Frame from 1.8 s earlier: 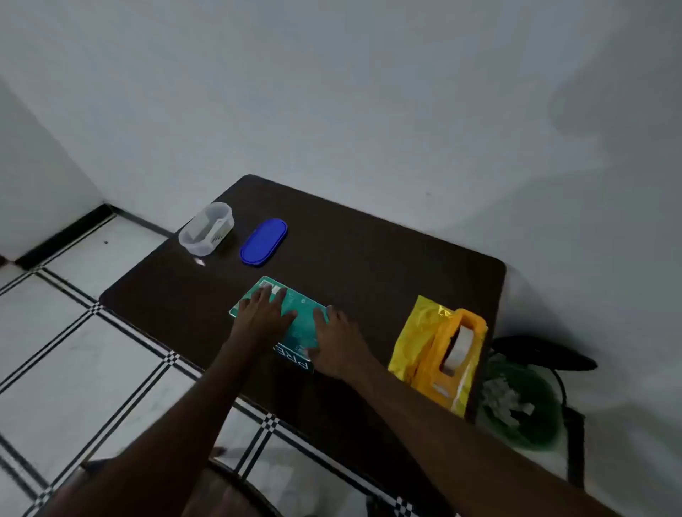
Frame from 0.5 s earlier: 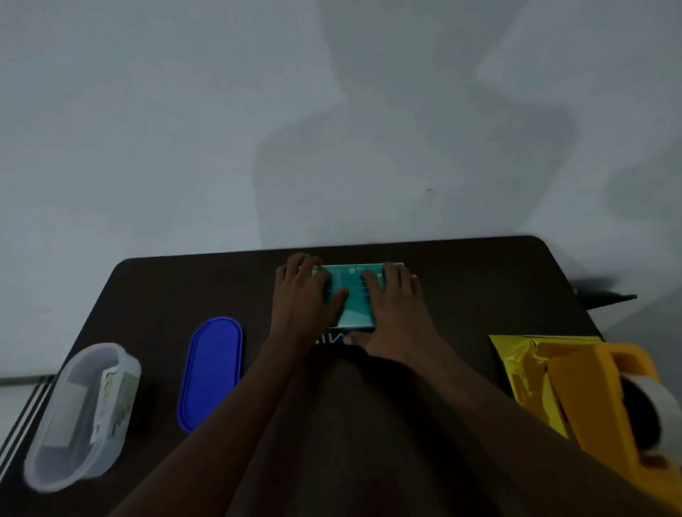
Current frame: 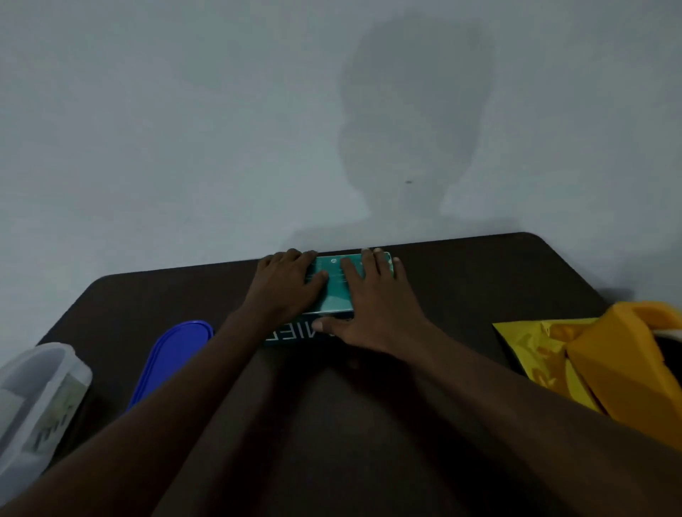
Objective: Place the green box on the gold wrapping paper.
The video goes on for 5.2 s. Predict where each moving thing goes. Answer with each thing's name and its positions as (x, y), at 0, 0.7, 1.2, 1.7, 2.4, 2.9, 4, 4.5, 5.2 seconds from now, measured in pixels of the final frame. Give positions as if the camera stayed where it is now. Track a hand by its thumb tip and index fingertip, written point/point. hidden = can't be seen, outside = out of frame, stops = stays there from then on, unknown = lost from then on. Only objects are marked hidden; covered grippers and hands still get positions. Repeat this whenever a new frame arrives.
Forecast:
green tissue box: (330, 295) (273, 464) outside outside outside stops
gold foil wrapping paper: (548, 355) (548, 355) (548, 355) (548, 355) (548, 355) (548, 355) (452, 377) (380, 385) (383, 401)
yellow tape dispenser: (634, 368) (634, 368) (634, 368) (634, 368) (634, 368) outside (618, 447) (543, 502) outside
left hand: (325, 271)/(314, 252) (281, 375)/(263, 373) outside outside outside (551, 396)/(506, 412) (394, 393)/(382, 417) (312, 404)/(283, 432) (382, 451)/(356, 426)
right hand: (313, 320)/(345, 253) (311, 440)/(376, 364) outside outside outside/(253, 437) (671, 470)/outside (624, 468)/outside (516, 461)/(580, 446) (415, 444)/(425, 442)

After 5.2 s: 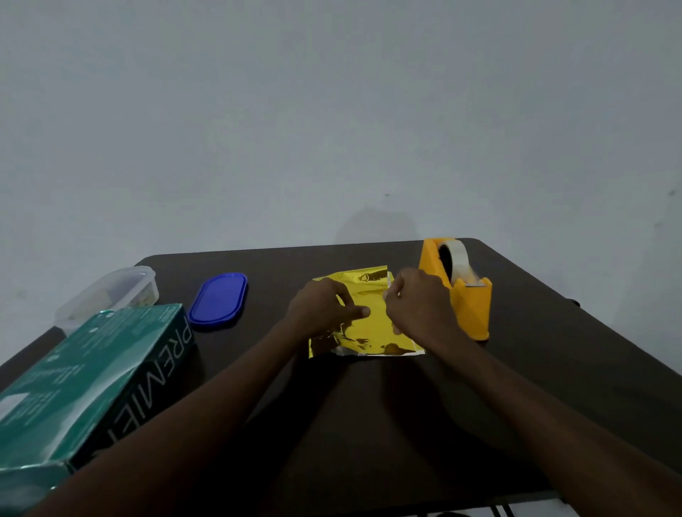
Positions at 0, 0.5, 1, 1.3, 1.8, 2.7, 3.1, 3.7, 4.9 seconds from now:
gold foil wrapping paper: (368, 317) (358, 302) (344, 311) (350, 289) (348, 286) (337, 318) (337, 321) (331, 321) (324, 339)
left hand: (367, 314)/(350, 308) (339, 279)/(336, 281) (347, 233)/(361, 228) (327, 310)/(327, 267) (327, 346)/(307, 275) (321, 321)/(295, 301) (327, 298)/(308, 278) (301, 292)/(275, 286) (330, 324)/(303, 292)
right hand: (386, 287)/(393, 291) (352, 308)/(377, 309) (365, 311)/(371, 307) (403, 286)/(392, 287) (353, 230)/(354, 222) (329, 296)/(343, 289) (340, 289)/(351, 279) (355, 313)/(369, 291) (352, 316)/(365, 290)

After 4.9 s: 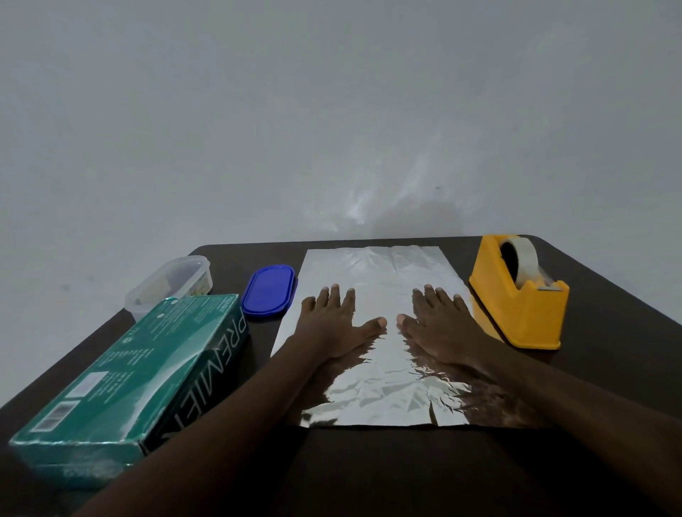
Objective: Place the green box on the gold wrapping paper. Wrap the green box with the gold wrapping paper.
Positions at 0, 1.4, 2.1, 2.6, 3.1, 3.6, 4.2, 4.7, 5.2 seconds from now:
green tissue box: (139, 378) (153, 390) (358, 247) (377, 271) stops
gold foil wrapping paper: (389, 330) (389, 330) (389, 330) (389, 330) (389, 330) (389, 330) (389, 330) (381, 334) (380, 317)
left hand: (381, 321)/(351, 286) (240, 330)/(182, 306) (344, 266)/(297, 229) (355, 275)/(340, 262) (354, 279)/(339, 269) (321, 260)/(317, 264) (322, 244)/(321, 242) (314, 255)/(317, 252) (320, 229)/(323, 217)
right hand: (403, 313)/(416, 287) (234, 293)/(247, 305) (426, 216)/(422, 235) (433, 257)/(436, 264) (428, 258)/(450, 255) (349, 282)/(370, 253) (353, 288)/(369, 250) (352, 287)/(367, 248) (353, 288)/(371, 253)

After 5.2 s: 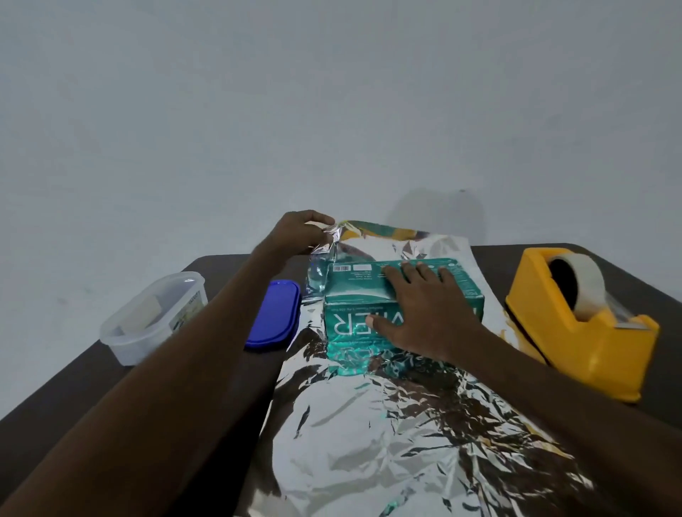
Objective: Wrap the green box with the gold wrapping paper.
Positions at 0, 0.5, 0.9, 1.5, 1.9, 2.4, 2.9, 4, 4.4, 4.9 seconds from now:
green tissue box: (401, 297) (401, 297) (401, 297) (401, 297) (394, 305) (395, 310) stops
gold foil wrapping paper: (410, 378) (422, 405) (425, 407) (418, 405) (421, 402) (420, 404) (414, 407) (422, 392) (418, 380) (414, 379)
left hand: (329, 242)/(333, 228) (324, 275)/(320, 278) (342, 279)/(341, 273) (362, 309)/(363, 273) (365, 312)/(355, 283) (379, 301)/(371, 288) (375, 312)/(367, 307) (382, 312)/(374, 300) (365, 311)/(376, 303) (366, 313)/(373, 301)
right hand: (369, 316)/(389, 271) (375, 308)/(393, 271) (375, 308)/(393, 274) (395, 296)/(412, 251) (419, 298)/(418, 269) (416, 301)/(414, 276) (432, 325)/(433, 303) (450, 326)/(427, 291) (446, 313)/(427, 294) (442, 319)/(439, 309)

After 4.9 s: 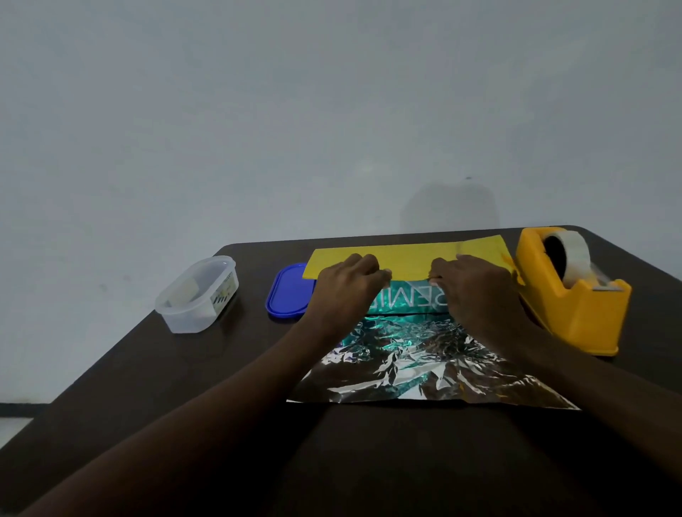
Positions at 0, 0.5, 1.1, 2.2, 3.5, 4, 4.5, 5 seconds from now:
left hand: (379, 287)/(385, 276) (391, 275)/(383, 279) (390, 275)/(403, 273) (391, 277)/(405, 276) (402, 277)/(403, 275) stops
right hand: (446, 290)/(443, 281) (433, 280)/(442, 281) (443, 278)/(441, 281) (496, 218)/(494, 228) (449, 282)/(439, 270) (556, 249)/(554, 248) (605, 273)/(618, 268) (626, 268)/(632, 275)

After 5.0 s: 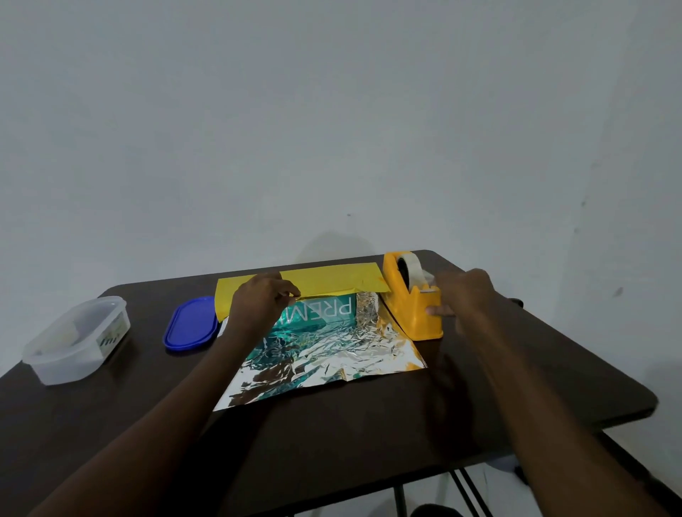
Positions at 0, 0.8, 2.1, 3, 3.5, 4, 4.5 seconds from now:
piece of clear tape: hidden (432, 301) (304, 300) (307, 296) (312, 298) stops
left hand: (292, 299)/(298, 296) (293, 299)/(299, 296) (291, 299)/(296, 294) (291, 300)/(298, 285) (304, 303)/(295, 301) (313, 300)/(297, 297) (304, 295)/(299, 282)
right hand: (434, 275)/(440, 279) (431, 304)/(430, 312) (308, 296)/(328, 308) (317, 293)/(311, 295) (323, 294)/(321, 295) (326, 294)/(323, 292) (335, 294)/(323, 290)

